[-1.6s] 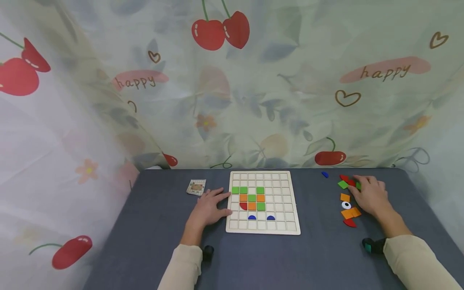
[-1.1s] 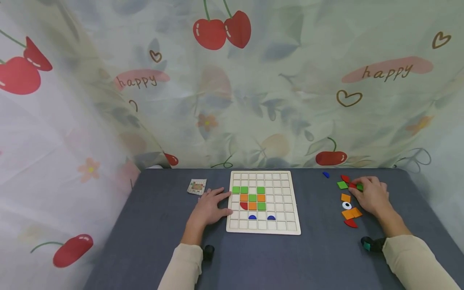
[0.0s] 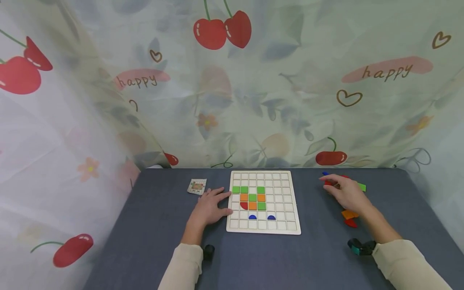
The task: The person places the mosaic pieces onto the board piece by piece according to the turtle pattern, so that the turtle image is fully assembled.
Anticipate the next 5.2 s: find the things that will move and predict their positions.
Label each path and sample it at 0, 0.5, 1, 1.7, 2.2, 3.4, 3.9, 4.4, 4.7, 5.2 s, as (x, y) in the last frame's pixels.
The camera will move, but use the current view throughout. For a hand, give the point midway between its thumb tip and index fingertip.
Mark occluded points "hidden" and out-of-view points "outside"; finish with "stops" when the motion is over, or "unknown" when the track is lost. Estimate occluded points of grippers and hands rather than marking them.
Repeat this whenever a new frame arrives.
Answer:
red quarter-circle tile: (328, 183) (308, 185) (287, 183) (263, 187) (254, 188) stops
right hand: (319, 182) (301, 184) (283, 181) (262, 183) (252, 183) (255, 188) (275, 185) (304, 185) (319, 183) (334, 185)

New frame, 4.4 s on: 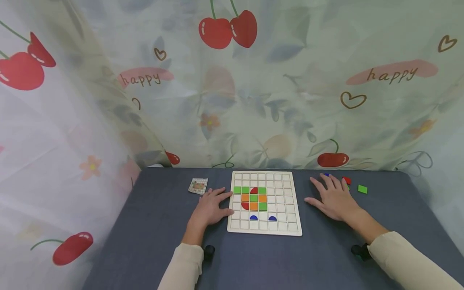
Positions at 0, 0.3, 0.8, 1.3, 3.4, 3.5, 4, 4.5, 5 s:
green square tile: (344, 187) (344, 187) (344, 187) (343, 191) (272, 206) stops
right hand: (306, 187) (321, 184) (336, 187) (335, 189) (269, 201) (269, 202) (279, 195) (309, 184) (321, 177)

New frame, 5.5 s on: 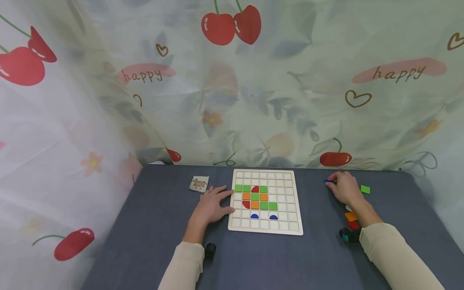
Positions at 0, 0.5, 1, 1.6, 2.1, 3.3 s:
blue semicircle tile: (328, 181) (326, 184) (305, 190) (291, 196) stops
right hand: (324, 180) (321, 183) (301, 190) (288, 196) (288, 197) (316, 185)

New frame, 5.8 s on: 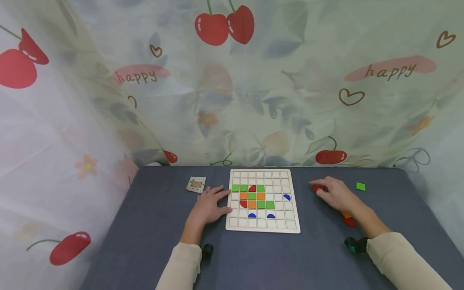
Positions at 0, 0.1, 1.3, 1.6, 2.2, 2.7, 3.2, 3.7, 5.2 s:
red quarter-circle tile: (316, 188) (315, 189) (280, 187) (277, 188) stops
right hand: (311, 185) (310, 186) (279, 185) (276, 185) (275, 187) (283, 181) (297, 188) (323, 190) (337, 203)

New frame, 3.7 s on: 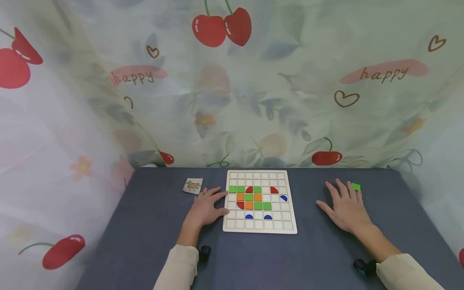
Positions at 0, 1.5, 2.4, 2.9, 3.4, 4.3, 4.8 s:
round white eye tile: hidden (337, 204) (303, 188) (275, 182) (251, 179) (233, 180) (232, 182)
right hand: (319, 191) (333, 203) (299, 188) (272, 183) (248, 180) (231, 180) (231, 180)

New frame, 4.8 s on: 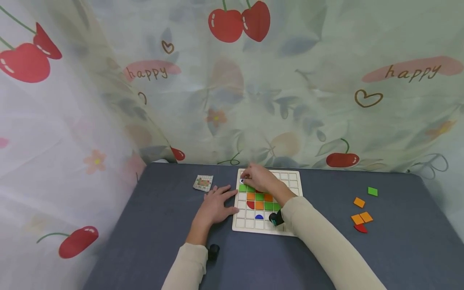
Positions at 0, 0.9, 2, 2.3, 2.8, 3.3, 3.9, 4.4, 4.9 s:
orange square tile: (360, 202) (360, 202) (360, 202) (360, 202) (360, 201) (339, 196) (303, 192) (284, 194) (277, 190)
right hand: (242, 179) (269, 182) (339, 191) (348, 195) (352, 200) (332, 195) (298, 192) (280, 193) (273, 187)

